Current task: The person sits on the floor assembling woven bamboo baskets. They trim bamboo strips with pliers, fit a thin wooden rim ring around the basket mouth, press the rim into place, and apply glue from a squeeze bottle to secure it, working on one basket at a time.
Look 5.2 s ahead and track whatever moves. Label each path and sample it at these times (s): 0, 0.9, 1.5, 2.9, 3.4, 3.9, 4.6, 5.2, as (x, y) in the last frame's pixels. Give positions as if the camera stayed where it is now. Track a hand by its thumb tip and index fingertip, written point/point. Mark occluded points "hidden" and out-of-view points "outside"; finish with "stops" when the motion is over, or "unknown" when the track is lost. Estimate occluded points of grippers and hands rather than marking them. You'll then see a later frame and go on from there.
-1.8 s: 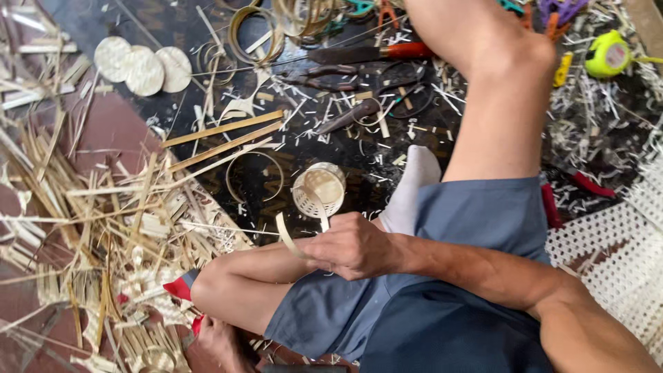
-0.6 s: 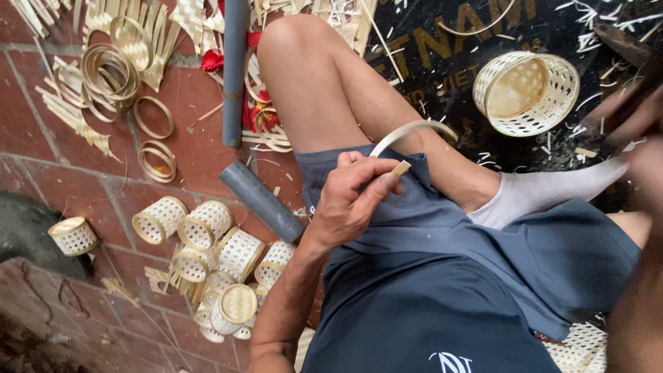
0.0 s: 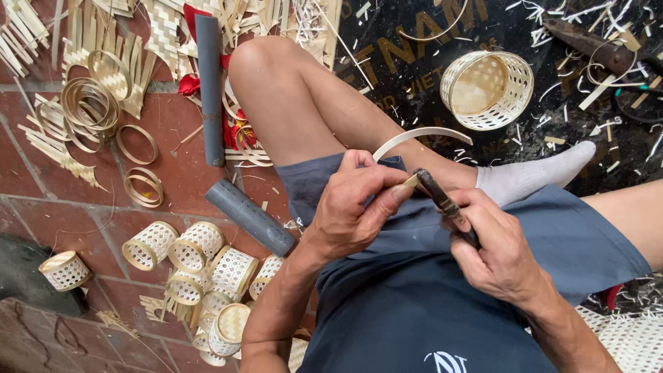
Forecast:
small woven bamboo basket: (487, 90) (487, 90) (487, 90) (487, 90) (487, 90) (487, 90) (487, 118) (433, 145)
curved flat bamboo rim strip: (404, 137) (411, 163) (343, 218) (410, 173) (404, 173) (408, 195) (630, 157) (567, 104)
dark-handled pliers: (443, 203) (440, 237) (514, 197) (440, 232) (457, 208) hidden hidden hidden
left hand: (407, 192)/(409, 186) (383, 221)/(388, 207) (363, 163)/(361, 147) (414, 212)/(410, 205) (353, 199)/(346, 197) (338, 163)/(347, 169) (443, 84)/(457, 68) (398, 110)/(402, 90)
right hand: (460, 233)/(462, 228) (458, 269)/(461, 265) (496, 224)/(489, 199) (438, 269)/(431, 229) (478, 244)/(465, 225) (618, 76)/(617, 81) (628, 232)/(613, 228) (434, 180)/(450, 122)

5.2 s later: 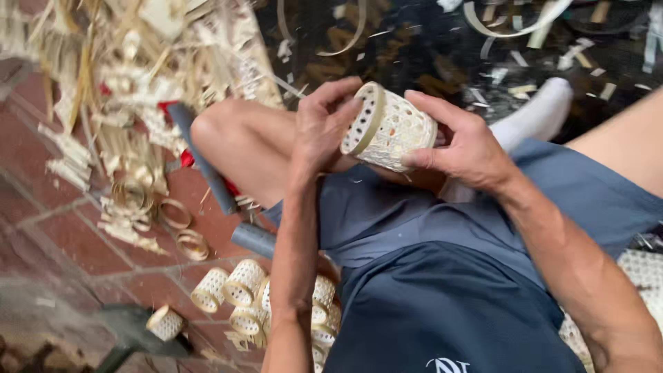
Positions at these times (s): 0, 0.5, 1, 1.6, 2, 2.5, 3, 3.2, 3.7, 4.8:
small woven bamboo basket: (391, 128) (373, 128) (368, 131) (357, 138) (356, 138) (355, 141) (354, 142) (356, 146) (396, 102) (400, 121)
left hand: (359, 103)/(358, 83) (350, 138)/(347, 121) (348, 139)/(348, 127) (345, 163)/(349, 148) (350, 163)/(347, 145) (356, 166)/(351, 161) (342, 161)/(348, 149) (349, 170)/(352, 153) (389, 147)/(396, 131) (379, 128)/(375, 115)
right hand: (411, 160)/(410, 97) (394, 155)/(405, 101) (397, 161)/(400, 103) (395, 160)/(401, 151) (394, 162)/(398, 150) (389, 165)/(395, 155) (382, 173)/(381, 119) (381, 177)/(384, 124) (433, 138)/(437, 135) (435, 114)/(436, 101)

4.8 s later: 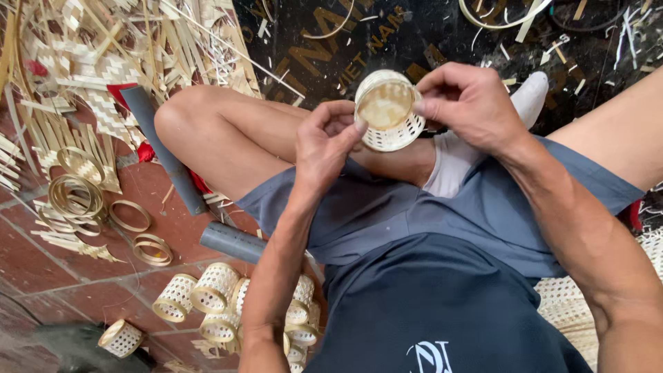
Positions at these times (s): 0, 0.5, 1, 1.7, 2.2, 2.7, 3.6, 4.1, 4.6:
small woven bamboo basket: (388, 110) (391, 91) (390, 49) stops
curved flat bamboo rim strip: (497, 26) (497, 26) (497, 26) (474, 139) (422, 140) (417, 116) (387, 30) (383, 37) (387, 42)
left hand: (362, 118)/(356, 104) (347, 98)/(348, 89) (330, 66)/(328, 56) (339, 95)/(357, 66) (344, 126)/(349, 110) (362, 161)/(366, 148) (382, 113)/(391, 93) (377, 107)/(389, 97) (385, 110)/(387, 101)
right hand: (418, 104)/(419, 92) (422, 74)/(422, 57) (537, 21)/(536, 16) (601, 130)/(575, 128) (500, 102)/(484, 74) (487, 168)/(476, 147) (429, 108)/(418, 91) stops

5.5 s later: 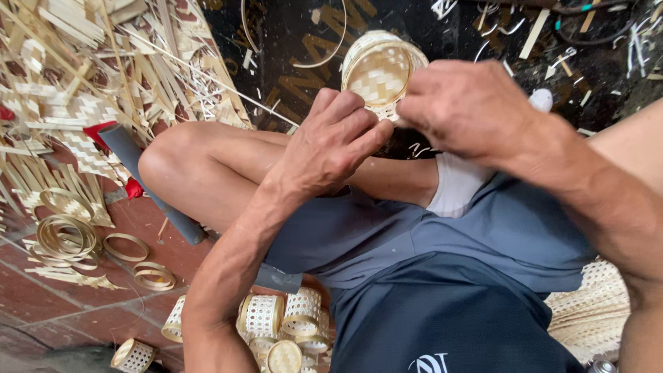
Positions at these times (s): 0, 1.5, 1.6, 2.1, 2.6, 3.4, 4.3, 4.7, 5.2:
small woven bamboo basket: (383, 75) (365, 221) (357, 224) (372, 208) (374, 200) (379, 199) (374, 198) (376, 188) (365, 212)
curved flat bamboo rim strip: (383, 45) (369, 208) (367, 213) (380, 192) (380, 184) (382, 179) (381, 189) (387, 182) (369, 168)
left hand: (375, 149)/(388, 126) (365, 273)/(370, 259) (358, 248)/(352, 231) (357, 194)/(355, 197) (351, 181)/(349, 179) (371, 229)/(348, 212) (376, 247)/(381, 228) (379, 249)/(381, 231) (373, 251)/(378, 233)
right hand: (415, 114)/(417, 115) (399, 205)/(397, 189) (401, 214)/(402, 196) (389, 187)/(403, 175) (384, 181)/(395, 169) (412, 207)/(423, 185) (439, 234)/(424, 225) (421, 236)/(409, 225) (417, 234)/(395, 217)

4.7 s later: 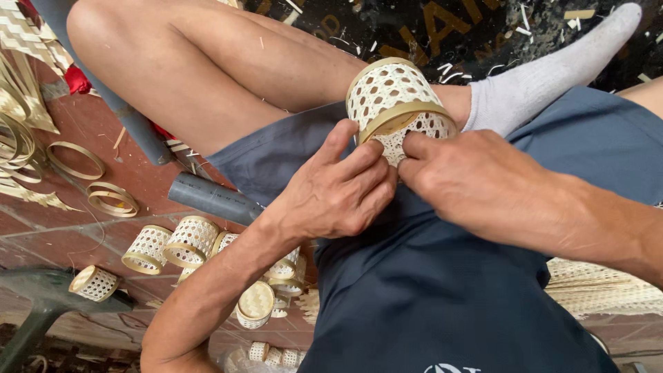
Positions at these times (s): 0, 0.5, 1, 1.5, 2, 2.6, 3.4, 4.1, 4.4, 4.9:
small woven bamboo basket: (398, 110) (394, 125) (389, 159) (386, 172) (383, 181) (388, 199) (426, 207) (414, 129) (444, 10) (425, 2)
curved flat bamboo rim strip: (404, 113) (391, 80) (389, 112) (388, 150) (386, 159) (390, 174) (437, 143) (416, 85) outside outside
left hand: (381, 194)/(388, 173) (377, 193)/(388, 171) (379, 241)/(378, 218) (364, 241)/(365, 225) (362, 239)/(371, 227) (363, 261)/(374, 252) (382, 266)/(399, 242) (392, 197)/(403, 184) (448, 91)/(440, 42) (379, 23)/outside
right hand: (432, 184)/(420, 171) (442, 173)/(421, 146) (461, 226)/(442, 201) (460, 231)/(443, 213) (465, 245)/(442, 227) (472, 266)/(447, 238) (470, 271)/(449, 245) (538, 156)/(538, 92) outside outside

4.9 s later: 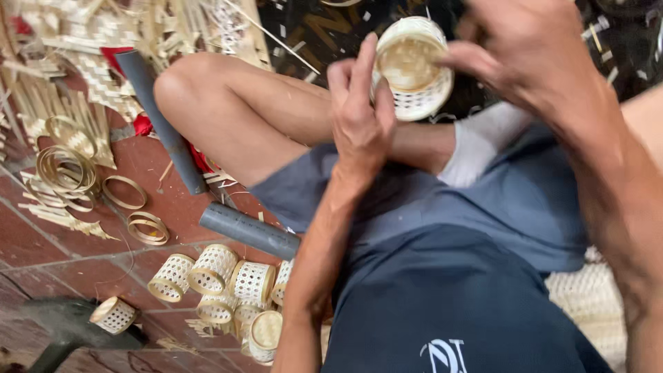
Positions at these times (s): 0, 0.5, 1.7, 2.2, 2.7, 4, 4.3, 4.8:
small woven bamboo basket: (411, 70) (419, 86) (433, 84) (436, 72) stops
curved flat bamboo rim strip: (411, 37) (425, 57) (444, 50) (450, 36) stops
long thin bamboo strip: hidden hidden hidden hidden hidden (441, 78) (484, 79) (489, 128)
left hand: (380, 84)/(372, 43) (407, 68)/(385, 83) (390, 107)/(386, 75) (375, 96)/(377, 78) (379, 90)/(382, 75) (363, 103)/(351, 100) (336, 145)/(322, 143) (337, 141)/(331, 139)
right hand: (439, 60)/(463, 39) (441, 66)/(461, 74) (454, 108)/(468, 98) unknown

